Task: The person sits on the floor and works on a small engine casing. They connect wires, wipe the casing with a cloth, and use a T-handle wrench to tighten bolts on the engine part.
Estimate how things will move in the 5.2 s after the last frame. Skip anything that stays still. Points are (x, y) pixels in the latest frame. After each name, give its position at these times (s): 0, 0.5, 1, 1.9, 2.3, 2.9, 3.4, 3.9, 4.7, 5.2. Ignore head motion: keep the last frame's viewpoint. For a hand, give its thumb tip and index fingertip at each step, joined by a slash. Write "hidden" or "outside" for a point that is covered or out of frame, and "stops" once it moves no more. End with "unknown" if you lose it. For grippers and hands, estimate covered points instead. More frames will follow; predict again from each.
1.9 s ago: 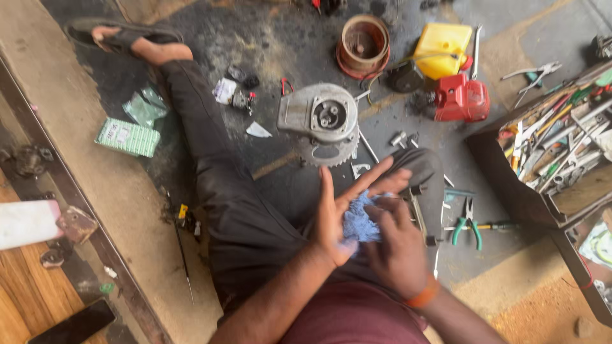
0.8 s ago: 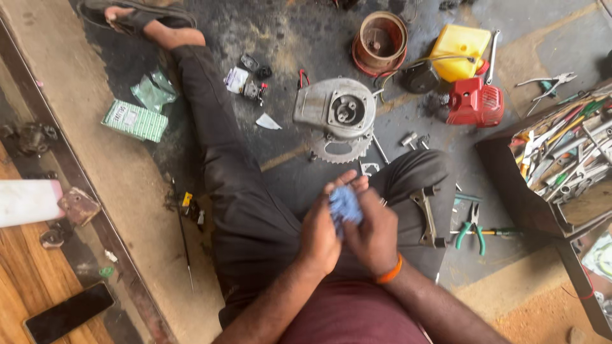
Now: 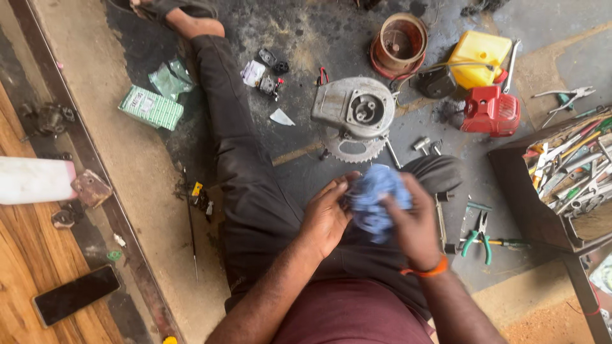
blue cloth: (378, 201) (498, 224) (485, 216) stops
metal mounting bracket: (442, 220) (442, 220) (442, 220) (442, 220) (438, 220) (449, 230) (440, 209) (408, 139) (397, 124) (396, 120)
small metal bolts: hidden (346, 209) (358, 212) (347, 204) (435, 208) (437, 209) (436, 188) hidden hidden hidden
left hand: (342, 184)/(354, 175) (343, 200)/(359, 187) (352, 197)/(368, 186) (334, 201)/(339, 180) (349, 198)/(336, 172) (444, 220)/(435, 203) (440, 207)/(438, 152) (400, 164)/(403, 165) (398, 148)/(401, 152) (396, 147)/(397, 152)
right hand: (383, 197)/(385, 181) (507, 222)/(521, 217) (362, 213)/(366, 201) (351, 208)/(354, 199) (434, 214)/(435, 205) (448, 221)/(445, 212) (436, 201)/(432, 181) (426, 113)/(423, 109) (404, 96)/(401, 92) (447, 102)/(435, 98)

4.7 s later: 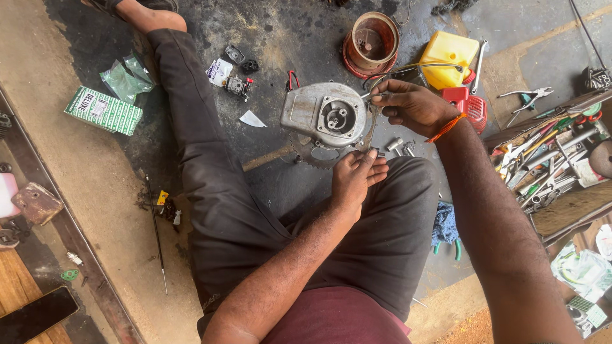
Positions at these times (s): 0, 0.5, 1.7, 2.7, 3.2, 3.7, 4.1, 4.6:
metal mounting bracket: (370, 129) (369, 125) (369, 115) (368, 110) (359, 111) stops
left hand: (372, 152)/(375, 156) (370, 152)/(372, 155) (368, 153)/(372, 155) (361, 154)/(365, 156) (348, 150)/(353, 151) stops
right hand: (377, 100)/(374, 96) (419, 106)/(408, 102) (361, 147)/(371, 142) (358, 149)/(367, 142) (349, 148)/(356, 140) (349, 148)/(353, 135) (349, 142)/(353, 135) (346, 144)/(353, 135)

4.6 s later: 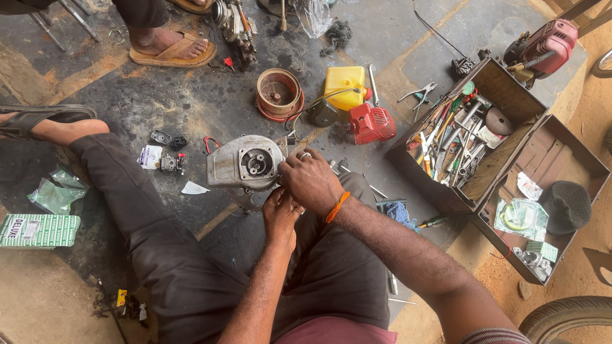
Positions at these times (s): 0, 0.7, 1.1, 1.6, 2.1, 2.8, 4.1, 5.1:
metal mounting bracket: (283, 150) (278, 162) (271, 159) (267, 158) (268, 159) (276, 159) (287, 159) (288, 162)
slim silver T-handle wrench: hidden hidden (357, 224) (357, 224) (386, 211) (370, 196) (384, 203) (374, 196)
left hand: (289, 186)/(295, 184) (282, 186)/(285, 186) (269, 180)/(276, 184) (263, 180)/(271, 185) (265, 181)/(272, 186) (273, 182)/(282, 187) (286, 181)/(293, 182) (285, 185)/(293, 187)
right hand: (285, 182)/(289, 173) (299, 190)/(308, 171) (374, 264)/(373, 262) (353, 243)/(357, 245) (373, 213)/(378, 214) (362, 189)/(358, 196) (378, 205)/(383, 202) (318, 190)/(318, 178)

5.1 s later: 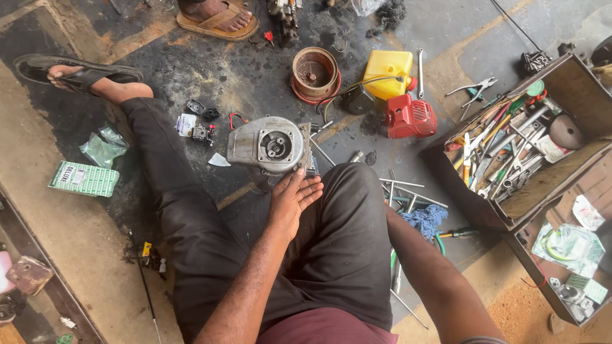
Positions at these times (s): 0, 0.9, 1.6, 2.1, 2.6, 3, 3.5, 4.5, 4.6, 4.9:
metal mounting bracket: (306, 148) (313, 147) (320, 143) (320, 142) (320, 137) (321, 143) (321, 143) (317, 161) stops
long dark-shafted T-handle wrench: (324, 154) (440, 110) (332, 137) (309, 152) (313, 144) (289, 164) (279, 145) (234, 184) (217, 177) (263, 161)
left hand: (299, 171)/(308, 174) (308, 169)/(317, 172) (315, 167)/(325, 168) (316, 168)/(325, 168) (315, 168)/(325, 167) (316, 167)/(326, 168) (315, 168)/(325, 169) (304, 173)/(314, 175) stops
right hand: (335, 179)/(337, 168) (390, 154)/(390, 141) (327, 153)/(328, 141) (322, 160)/(316, 151) (308, 149)/(325, 138) (327, 155)/(315, 136) (315, 135)/(321, 111) (295, 118)/(292, 147) (282, 86)/(279, 149) (300, 105)/(309, 63)

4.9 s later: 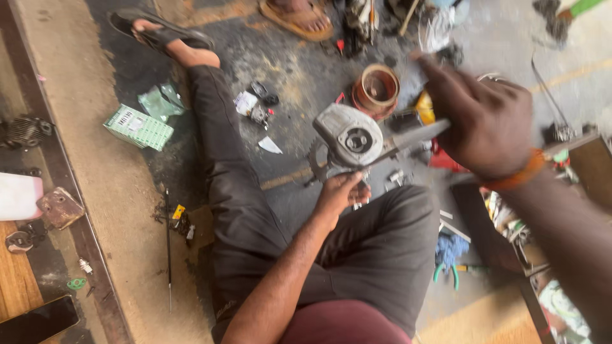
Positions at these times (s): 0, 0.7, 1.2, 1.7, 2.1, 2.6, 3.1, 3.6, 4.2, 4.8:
long dark-shafted T-handle wrench: (416, 140) (409, 141) (416, 144) (425, 138) (415, 138) (412, 144) (433, 141) (415, 148) (471, 141) (453, 123)
right hand: (432, 103)/(434, 70) (433, 131)/(416, 102) (443, 100)/(436, 40) (447, 48)/(428, 8) (420, 87)/(380, 124) (421, 138)/(400, 117) (452, 142)/(440, 57) (401, 142)/(431, 111) outside/(534, 114) (581, 61)/(505, 107)

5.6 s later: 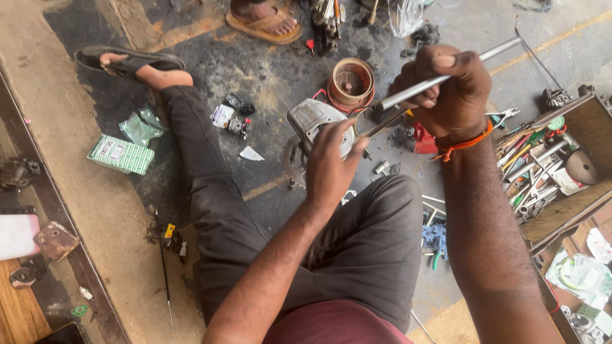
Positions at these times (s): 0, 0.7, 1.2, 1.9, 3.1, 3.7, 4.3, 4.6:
long dark-shafted T-handle wrench: (392, 118) (392, 106) (398, 103) (394, 110) (394, 110) (397, 108) (394, 114) (379, 124)
left hand: (363, 143)/(350, 122) (385, 126)/(386, 105) (394, 118)/(390, 109) (399, 127)/(388, 111) (394, 125)/(384, 106) (394, 124)/(382, 107) (344, 171)/(335, 174) (338, 178)/(325, 178)
right hand: (446, 57)/(444, 95) (406, 97)/(398, 88) (394, 101)/(392, 79) (410, 101)/(398, 74) (405, 95)/(398, 76) (404, 95)/(396, 77) (423, 54)/outside (385, 104)/(391, 64)

